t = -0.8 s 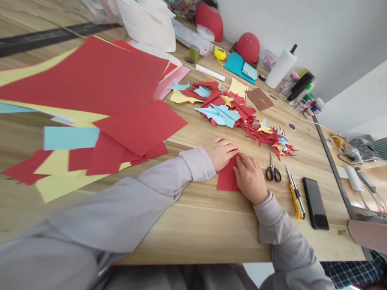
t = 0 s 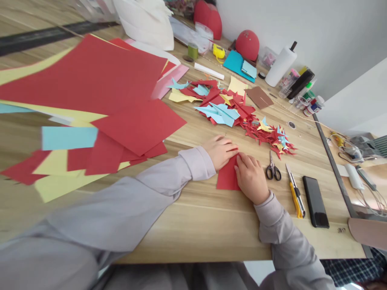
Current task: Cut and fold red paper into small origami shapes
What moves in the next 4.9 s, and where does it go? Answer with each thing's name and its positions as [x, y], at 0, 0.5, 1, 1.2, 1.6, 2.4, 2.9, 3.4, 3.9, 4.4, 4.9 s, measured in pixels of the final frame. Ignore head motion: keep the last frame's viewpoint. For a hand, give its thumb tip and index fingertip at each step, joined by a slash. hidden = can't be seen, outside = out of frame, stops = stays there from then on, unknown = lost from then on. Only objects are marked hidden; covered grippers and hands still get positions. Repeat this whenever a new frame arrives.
right hand: [236, 166]/[235, 157] [236, 167]/[235, 158] [236, 167]/[235, 158] [236, 167]/[235, 158] [237, 165]/[235, 156] [241, 168]/[235, 162] [240, 172]/[234, 165] [239, 171]/[236, 163] [239, 165]/[238, 155] stops

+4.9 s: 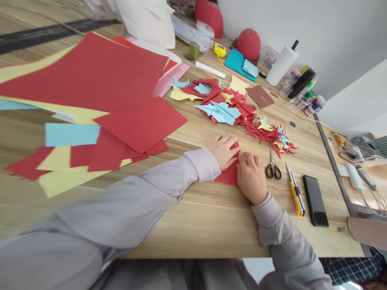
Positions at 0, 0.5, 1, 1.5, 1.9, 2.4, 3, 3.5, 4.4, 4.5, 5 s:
right hand: [239, 164]/[238, 152] [236, 163]/[239, 151] [236, 170]/[240, 161] [244, 178]/[243, 179] [237, 161]/[236, 154] [234, 154]/[236, 149] [232, 151]/[237, 143] [231, 150]/[236, 142] [227, 159]/[236, 155] stops

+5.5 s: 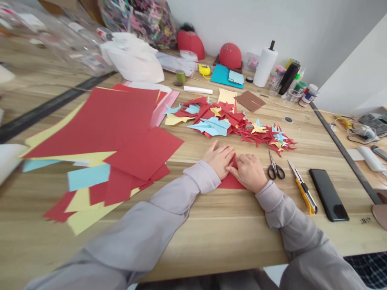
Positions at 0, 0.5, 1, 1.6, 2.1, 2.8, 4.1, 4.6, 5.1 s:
folded red paper: [231, 179] [232, 179] [231, 178] [231, 171] stops
left hand: [233, 162]/[237, 154] [233, 162]/[235, 151] [232, 162]/[233, 147] [233, 161]/[234, 150] [230, 157]/[235, 148] [224, 154]/[224, 152] [229, 153]/[233, 152] [230, 156]/[234, 152] [230, 157]/[234, 154]
right hand: [225, 168]/[237, 164] [225, 167]/[237, 165] [226, 167]/[237, 166] [226, 177]/[240, 175] [236, 161]/[232, 155] [233, 159]/[232, 156] [234, 159]/[230, 150] [234, 158]/[232, 147] [234, 158]/[231, 147]

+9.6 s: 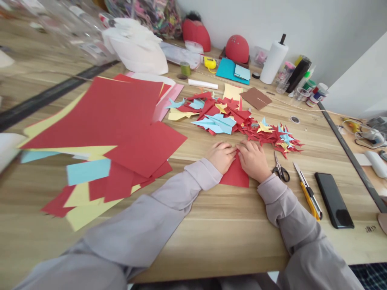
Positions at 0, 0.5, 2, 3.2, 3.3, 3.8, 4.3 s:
folded red paper: [236, 172] [236, 172] [236, 171] [207, 143] [207, 141] [227, 142] [204, 139]
left hand: [235, 157]/[238, 154] [236, 158]/[236, 158] [232, 158]/[224, 159] [236, 152]/[234, 155] [237, 152]/[234, 156] [225, 140]/[223, 145] [239, 149]/[237, 151]
right hand: [240, 153]/[236, 145] [240, 153]/[236, 145] [239, 154]/[235, 146] [242, 154]/[242, 159] [242, 154]/[242, 160] [249, 150]/[246, 151] [244, 151]/[239, 151]

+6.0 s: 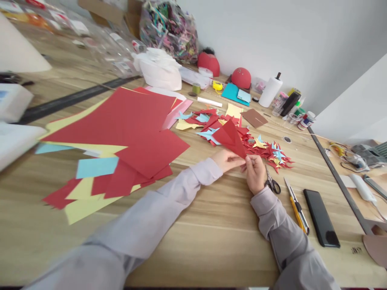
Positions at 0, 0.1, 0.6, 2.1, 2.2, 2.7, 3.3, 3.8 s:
folded red paper: [230, 138] [231, 137] [232, 139] [230, 139] [232, 138] [227, 141] [221, 135] [226, 138]
left hand: [245, 162]/[241, 166] [244, 158]/[241, 163] [242, 160]/[239, 158] [226, 140]/[221, 145] [229, 143]/[225, 147] [240, 162]/[236, 162] [237, 154]/[231, 157] [238, 158]/[232, 160]
right hand: [247, 158]/[246, 160] [246, 158]/[245, 161] [244, 159]/[238, 167] [237, 160]/[239, 167] [239, 159]/[240, 166] [235, 162]/[237, 165] [240, 163]/[241, 165] [236, 162]/[237, 165]

